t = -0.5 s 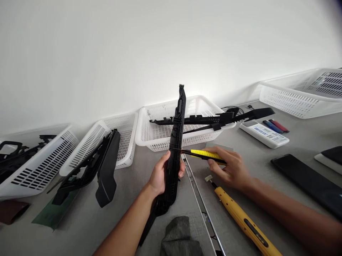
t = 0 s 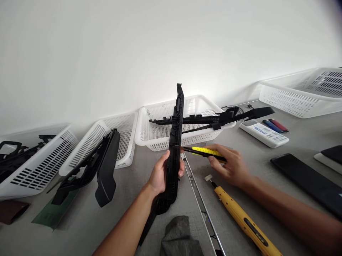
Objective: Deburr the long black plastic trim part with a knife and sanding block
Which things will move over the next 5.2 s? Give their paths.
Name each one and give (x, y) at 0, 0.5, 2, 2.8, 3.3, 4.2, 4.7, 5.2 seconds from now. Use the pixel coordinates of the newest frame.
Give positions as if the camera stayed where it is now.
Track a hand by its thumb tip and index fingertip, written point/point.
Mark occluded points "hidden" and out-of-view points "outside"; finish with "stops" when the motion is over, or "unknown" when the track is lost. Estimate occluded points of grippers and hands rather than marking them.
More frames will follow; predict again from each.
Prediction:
long black plastic trim part: (174, 158) (176, 150) (175, 147) (174, 143) (174, 143) (173, 148) (174, 143) (173, 142)
yellow and black utility knife: (203, 151) (202, 146) (201, 160) (209, 149) (200, 154) (201, 157) (200, 150) (208, 153)
left hand: (170, 149)/(184, 153) (170, 148)/(186, 152) (179, 155)/(183, 160) (177, 153)/(181, 159) (177, 154)/(183, 158) (170, 154)/(182, 157) (174, 155)/(183, 156) (169, 150)/(183, 155)
right hand: (211, 155)/(203, 151) (208, 154)/(201, 147) (209, 163)/(203, 157) (213, 156)/(208, 152) (208, 158)/(203, 151) (207, 161)/(203, 156) (206, 157)/(202, 151) (213, 156)/(212, 155)

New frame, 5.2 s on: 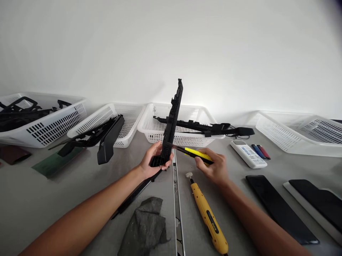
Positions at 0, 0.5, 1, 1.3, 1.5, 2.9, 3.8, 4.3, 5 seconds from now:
yellow and black utility knife: (194, 153) (194, 152) (200, 149) (195, 154) (193, 156) (191, 161) (188, 162) (187, 167) (196, 161)
right hand: (198, 156)/(198, 156) (197, 156)/(198, 158) (202, 152)/(204, 157) (197, 157)/(200, 163) (196, 159)/(198, 164) (195, 163)/(197, 168) (192, 164)/(194, 170) (192, 168)/(193, 172) (199, 164)/(200, 168)

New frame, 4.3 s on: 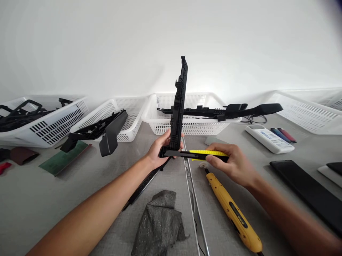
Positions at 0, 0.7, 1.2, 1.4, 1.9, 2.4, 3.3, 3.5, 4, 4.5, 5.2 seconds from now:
long black plastic trim part: (176, 122) (174, 118) (175, 117) (176, 119) (176, 117) (177, 119) (178, 126) (178, 126) (175, 143) (170, 153) (167, 159)
yellow and black utility knife: (200, 155) (209, 148) (209, 145) (211, 145) (213, 141) (208, 142) (209, 143) (213, 139) (204, 146) (213, 137) (208, 137)
left hand: (173, 127)/(183, 136) (173, 129)/(181, 136) (174, 129)/(182, 135) (174, 130)/(182, 135) (176, 131)/(182, 138) (177, 133)/(183, 137) (174, 134)/(184, 138) (172, 132)/(184, 137) (176, 128)/(185, 139) stops
right hand: (206, 155)/(207, 160) (213, 150)/(214, 156) (214, 147)/(217, 153) (215, 148)/(216, 153) (215, 145)/(215, 150) (215, 143)/(215, 149) (215, 144)/(214, 148) (216, 143)/(214, 147) (212, 148)/(211, 151) (214, 142)/(214, 147) (212, 144)/(213, 150)

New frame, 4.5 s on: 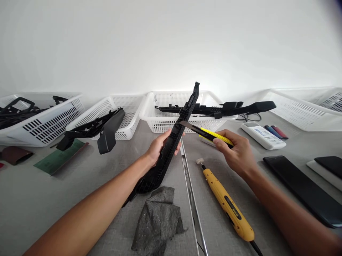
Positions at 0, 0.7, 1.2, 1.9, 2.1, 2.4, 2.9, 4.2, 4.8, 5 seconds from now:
long black plastic trim part: (168, 151) (165, 157) (165, 157) (160, 168) (160, 166) (162, 159) (162, 161) (153, 176) (151, 183) (148, 185)
yellow and black utility knife: (209, 134) (205, 135) (206, 135) (209, 133) (201, 138) (204, 137) (211, 133) (213, 132) (209, 135) (205, 139)

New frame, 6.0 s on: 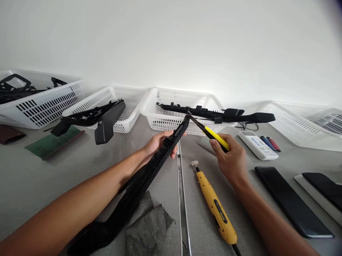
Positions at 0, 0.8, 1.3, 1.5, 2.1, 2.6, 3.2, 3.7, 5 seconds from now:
long black plastic trim part: (143, 181) (147, 174) (146, 175) (146, 174) (159, 156) (164, 149) (165, 148) (173, 135) (172, 135)
yellow and black utility knife: (212, 134) (206, 145) (204, 147) (201, 146) (207, 141) (204, 142) (199, 147) (204, 139) (199, 145)
left hand: (174, 130)/(187, 137) (169, 123)/(184, 133) (170, 122)/(182, 137) (169, 121)/(181, 137) (173, 127)/(185, 135) stops
right hand: (210, 140)/(212, 140) (204, 147)/(205, 144) (206, 151)/(210, 160) (204, 151)/(207, 160) (207, 147)/(212, 158) (207, 147)/(212, 158) (202, 151)/(206, 160) (206, 144)/(204, 134) (203, 148)/(200, 140)

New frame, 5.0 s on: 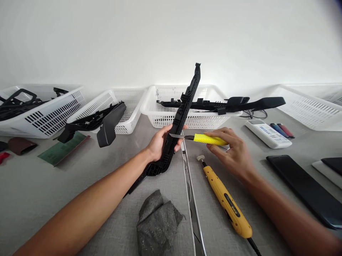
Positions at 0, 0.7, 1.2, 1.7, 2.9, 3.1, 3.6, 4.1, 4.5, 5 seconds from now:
long black plastic trim part: (175, 132) (176, 128) (178, 119) (180, 121) (181, 108) (183, 106) (177, 105) (177, 107) (177, 100) (176, 106)
yellow and black utility knife: (204, 139) (205, 140) (209, 134) (213, 139) (206, 139) (209, 135) (208, 140) (204, 146) (211, 137) (212, 139)
left hand: (175, 124)/(188, 129) (173, 121)/(187, 127) (172, 118)/(189, 136) (171, 119)/(186, 138) (173, 118)/(187, 132) (175, 119)/(185, 136) (165, 116)/(182, 133) (164, 115)/(183, 133) (168, 116)/(183, 132) (173, 119)/(178, 136)
right hand: (209, 141)/(204, 133) (208, 142)/(204, 140) (213, 136)/(210, 134) (217, 142)/(216, 147) (213, 143)/(209, 141) (214, 141)/(211, 139) (214, 145)/(213, 144) (210, 148)/(211, 148) (214, 144)/(215, 144) (218, 144)/(217, 144)

